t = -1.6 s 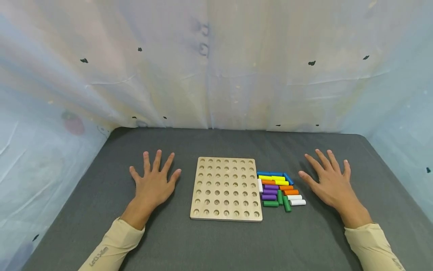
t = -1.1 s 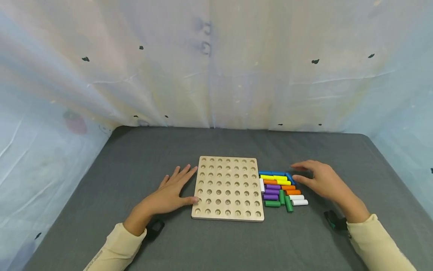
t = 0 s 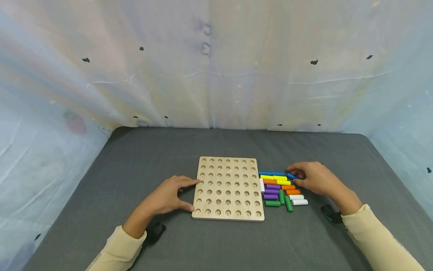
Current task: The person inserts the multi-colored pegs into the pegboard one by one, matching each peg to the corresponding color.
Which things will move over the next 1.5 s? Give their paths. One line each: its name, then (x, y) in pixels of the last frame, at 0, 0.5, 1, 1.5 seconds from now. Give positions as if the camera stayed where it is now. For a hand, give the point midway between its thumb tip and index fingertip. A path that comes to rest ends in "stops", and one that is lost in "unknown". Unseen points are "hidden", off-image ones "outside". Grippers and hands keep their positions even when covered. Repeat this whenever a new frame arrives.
blue peg: (291, 176) (291, 173) (290, 167) (260, 156)
right hand: (288, 178) (289, 175) (286, 170) (259, 159)

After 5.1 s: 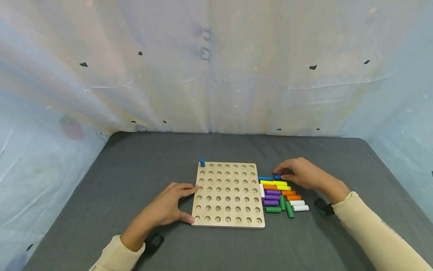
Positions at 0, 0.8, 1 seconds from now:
blue peg: (278, 178) (250, 159) (237, 159)
right hand: (276, 177) (247, 163) (234, 161)

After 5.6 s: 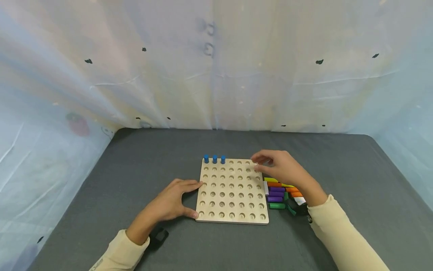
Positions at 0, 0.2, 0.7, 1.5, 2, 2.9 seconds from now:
yellow peg: hidden hidden (284, 180) (284, 176) (281, 172) (240, 163)

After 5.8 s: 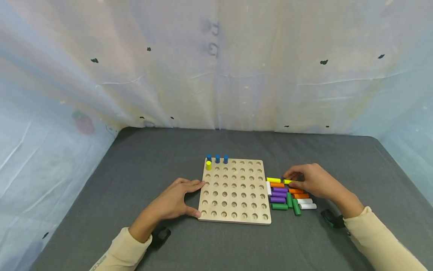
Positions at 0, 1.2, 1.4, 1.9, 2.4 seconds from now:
yellow peg: (288, 181) (287, 180) (286, 176) (272, 168) (241, 165)
right hand: (285, 183) (281, 182) (281, 178) (268, 170) (239, 166)

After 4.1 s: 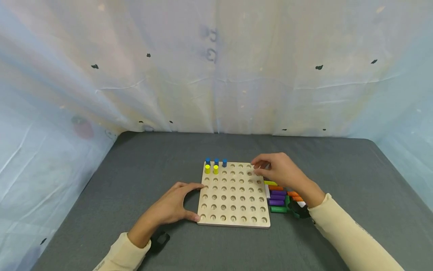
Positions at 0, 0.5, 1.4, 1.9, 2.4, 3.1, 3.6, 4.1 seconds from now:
yellow peg: (271, 183) (269, 181) (270, 176) (270, 171) (266, 167) (262, 166) (254, 166) hidden

